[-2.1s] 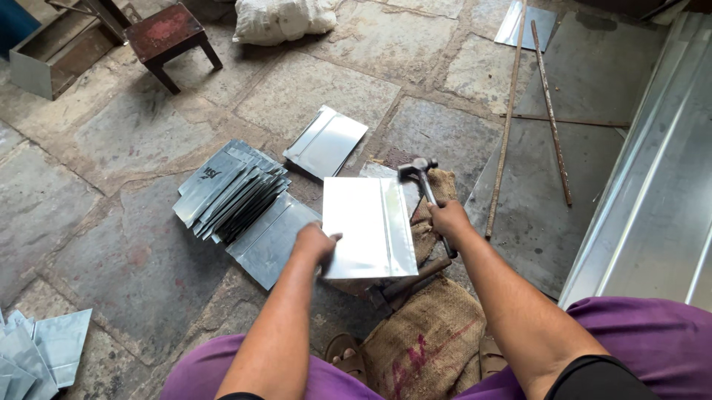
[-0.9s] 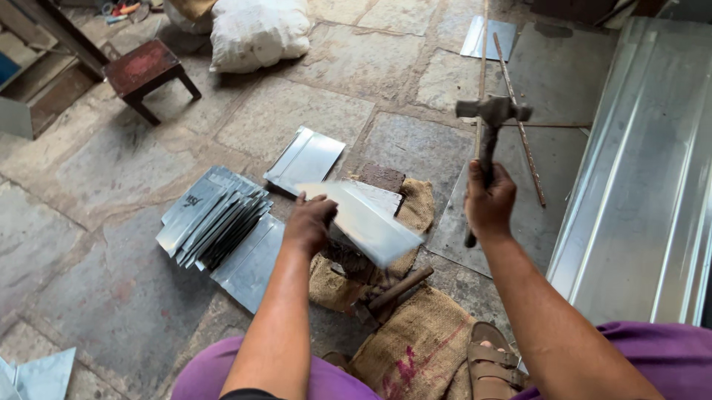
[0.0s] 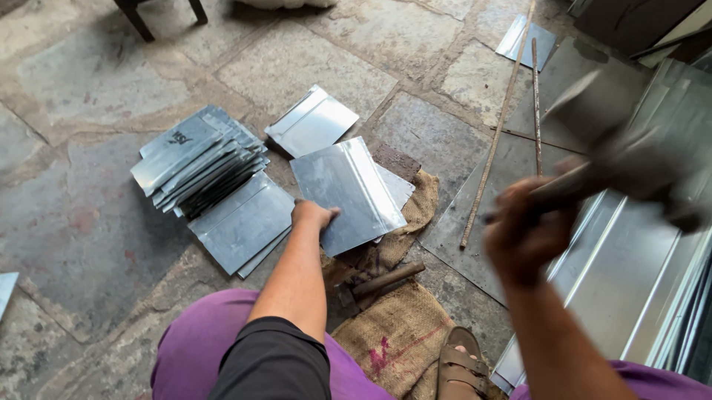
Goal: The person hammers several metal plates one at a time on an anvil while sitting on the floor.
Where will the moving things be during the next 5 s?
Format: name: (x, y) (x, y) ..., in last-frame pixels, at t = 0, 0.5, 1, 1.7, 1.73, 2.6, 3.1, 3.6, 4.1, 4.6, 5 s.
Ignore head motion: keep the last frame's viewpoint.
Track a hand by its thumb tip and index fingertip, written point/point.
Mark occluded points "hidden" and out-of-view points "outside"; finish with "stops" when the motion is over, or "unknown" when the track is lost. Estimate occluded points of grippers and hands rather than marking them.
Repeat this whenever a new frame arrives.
ball-peen hammer: (595, 172) (456, 151) (424, 172) (460, 166) (459, 187) (400, 182) (400, 179) (389, 205) (393, 219) (411, 202) (436, 142)
galvanized metal plate: (347, 194) (347, 195) (348, 196) (349, 198) (349, 198) (352, 205) (352, 206) (352, 203) (351, 205) (353, 208) (354, 211)
left hand: (342, 208)/(295, 202) (343, 212)/(300, 203) (343, 211)/(299, 202) (346, 214)/(296, 199) (346, 214)/(296, 198) (345, 221)/(300, 204) (345, 219)/(302, 206) (346, 217)/(297, 195) (348, 221)/(297, 186) (347, 225)/(301, 184) (347, 229)/(306, 187)
right hand: (517, 196)/(524, 189) (443, 195)/(453, 174) (431, 209)/(437, 190) (439, 207)/(455, 182) (433, 214)/(443, 191) (417, 215)/(418, 200) (414, 216)/(418, 196) (407, 231)/(404, 224) (401, 234)/(400, 212) (406, 223)/(407, 210) (425, 199)/(437, 173)

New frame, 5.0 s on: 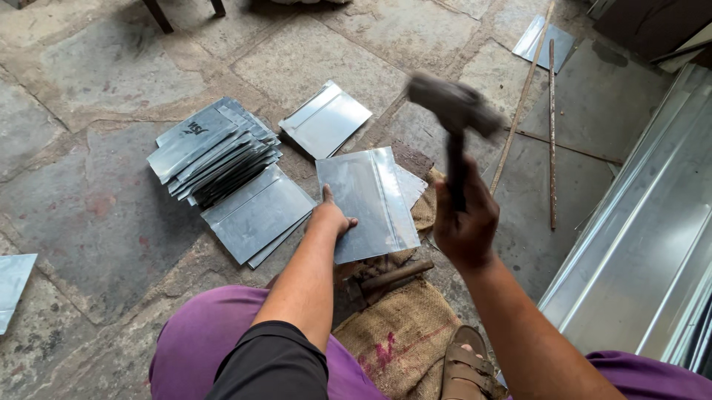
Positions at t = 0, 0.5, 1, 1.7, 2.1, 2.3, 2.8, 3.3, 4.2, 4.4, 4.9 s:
ball-peen hammer: (455, 133) (461, 115) (419, 141) (440, 113) (388, 173) (392, 174) (407, 187) (374, 202) (391, 205) stops
galvanized metal plate: (366, 204) (367, 206) (367, 208) (367, 211) (365, 215) (364, 217) (328, 207) outside hidden hidden hidden
left hand: (359, 222)/(319, 179) (357, 224)/(321, 182) (358, 227)/(322, 183) (358, 231)/(323, 186) (358, 235)/(323, 188) (357, 237)/(321, 189) (310, 190)/(301, 196) outside (227, 155)/(223, 176) (235, 169)/(233, 186) (268, 210)/(249, 206)
right hand: (441, 191)/(455, 165) (456, 172)/(466, 150) (430, 185)/(434, 167) (434, 172)/(444, 152) (407, 206)/(411, 182) (400, 201)/(404, 177) (392, 200)/(402, 189) (364, 222)/(379, 191) (444, 210)/(442, 187) (439, 240)/(440, 215) (426, 238)/(426, 221)

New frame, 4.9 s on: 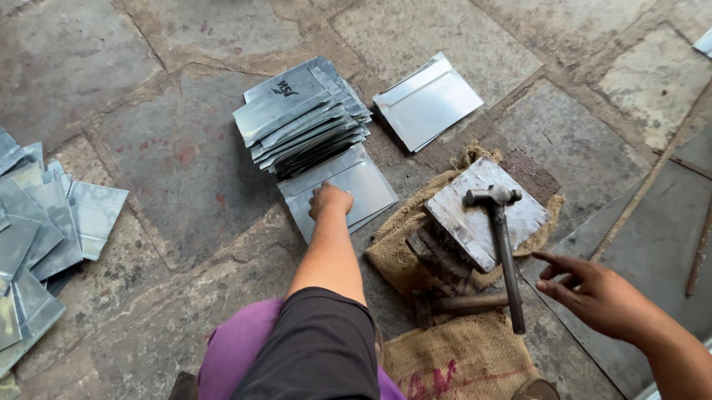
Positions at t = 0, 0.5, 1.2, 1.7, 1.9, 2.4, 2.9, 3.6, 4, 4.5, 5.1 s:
galvanized metal plate: (339, 192) (347, 188) (351, 191) (360, 219) (359, 235) (354, 229) (362, 237) (354, 239) (358, 238) (372, 238) (576, 73)
thin stack of metal plates: (370, 217) (370, 217) hidden hidden hidden (391, 223) (344, 231) stops
left hand: (348, 193)/(329, 183) (347, 176)/(324, 160) (350, 180)/(323, 167) (351, 199)/(329, 200) (332, 209)/(319, 209) (309, 201)/(303, 196) (329, 206)/(322, 199) (321, 215)/(308, 172) (319, 202)/(314, 176) (338, 178)/(331, 176) (394, 98)/(394, 92)
right hand: (536, 282)/(537, 257) (548, 296)/(548, 275) (553, 302)/(553, 282) (549, 300)/(549, 281) (548, 298)/(548, 277) (554, 288)/(557, 262) (556, 298)/(557, 268) (554, 305)/(554, 275) (547, 299)/(548, 271) (547, 286)/(543, 253) (550, 249)/(518, 226)

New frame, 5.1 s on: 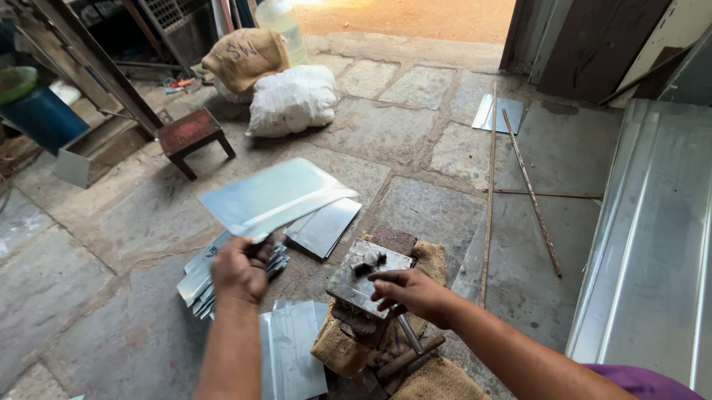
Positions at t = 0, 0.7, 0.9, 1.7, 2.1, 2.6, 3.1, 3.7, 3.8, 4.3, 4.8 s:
ball-peen hammer: (389, 298) (389, 298) (389, 298) (389, 298) (389, 298) (389, 284) (434, 241) (431, 249) (431, 278) (449, 244) (410, 239)
galvanized metal plate: (276, 199) (420, 244) (426, 272) (390, 287) (326, 269) (320, 267) (337, 269) stops
left hand: (246, 235)/(247, 231) (385, 311)/(382, 315) (374, 313)/(361, 310) (354, 280)/(337, 283) (310, 277)/(290, 280) (302, 278)/(287, 283) (330, 282)/(305, 283) (329, 283)/(301, 284) (329, 283)/(303, 284) stops
right hand: (378, 283)/(369, 278) (434, 258)/(426, 267) (437, 276)/(435, 285) (425, 297)/(425, 302) (411, 318)/(425, 299) (405, 317)/(409, 320) (418, 279)/(422, 268) (422, 281)/(425, 271) (418, 294)/(421, 286) (425, 274)/(428, 273) (417, 274)/(417, 270)

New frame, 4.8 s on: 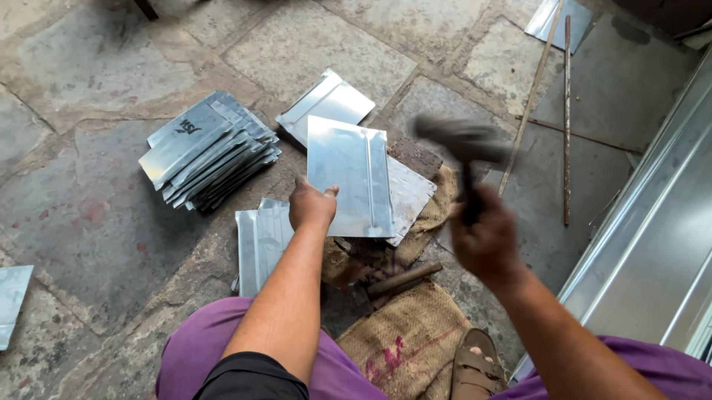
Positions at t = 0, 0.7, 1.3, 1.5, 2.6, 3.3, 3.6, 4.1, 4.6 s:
ball-peen hammer: (465, 164) (627, 189) (628, 211) (456, 219) (563, 237) (437, 205) (494, 135) (436, 184) (432, 211)
galvanized metal plate: (349, 179) (353, 183) (354, 185) (354, 186) (354, 195) (353, 201) (351, 211) stops
left hand: (337, 189)/(307, 184) (339, 192)/(308, 184) (339, 195)/(313, 190) (338, 196)/(312, 190) (336, 202)/(310, 192) (333, 206)/(310, 195) (330, 216)/(306, 202) (327, 221)/(300, 207) (330, 223)/(306, 198)
right hand: (455, 206)/(455, 201) (515, 199)/(517, 202) (501, 209)/(506, 209) (438, 237)/(440, 225) (473, 204)/(479, 211) (430, 232)/(430, 223) (470, 182)/(467, 180) (432, 220)/(434, 217) (429, 239)/(427, 227)

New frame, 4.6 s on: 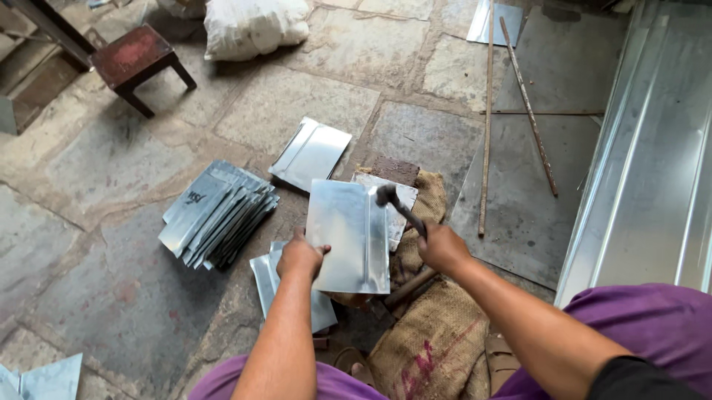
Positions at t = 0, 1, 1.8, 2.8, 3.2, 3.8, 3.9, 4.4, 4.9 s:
ball-peen hammer: (400, 208) (481, 162) (400, 199) (416, 111) (398, 170) (398, 172) (400, 130) (401, 173) (395, 208)
left hand: (330, 248)/(305, 232) (326, 257)/(301, 243) (337, 274)/(305, 225) (346, 271)/(312, 226) (348, 268)/(312, 224) stops
right hand: (421, 238)/(416, 229) (437, 178)/(439, 181) (411, 209)/(412, 217) (426, 165)/(421, 164) (417, 199)/(415, 203) (417, 202)/(416, 206) (423, 170)/(420, 179) (417, 203)/(419, 206) (411, 221)/(410, 221)

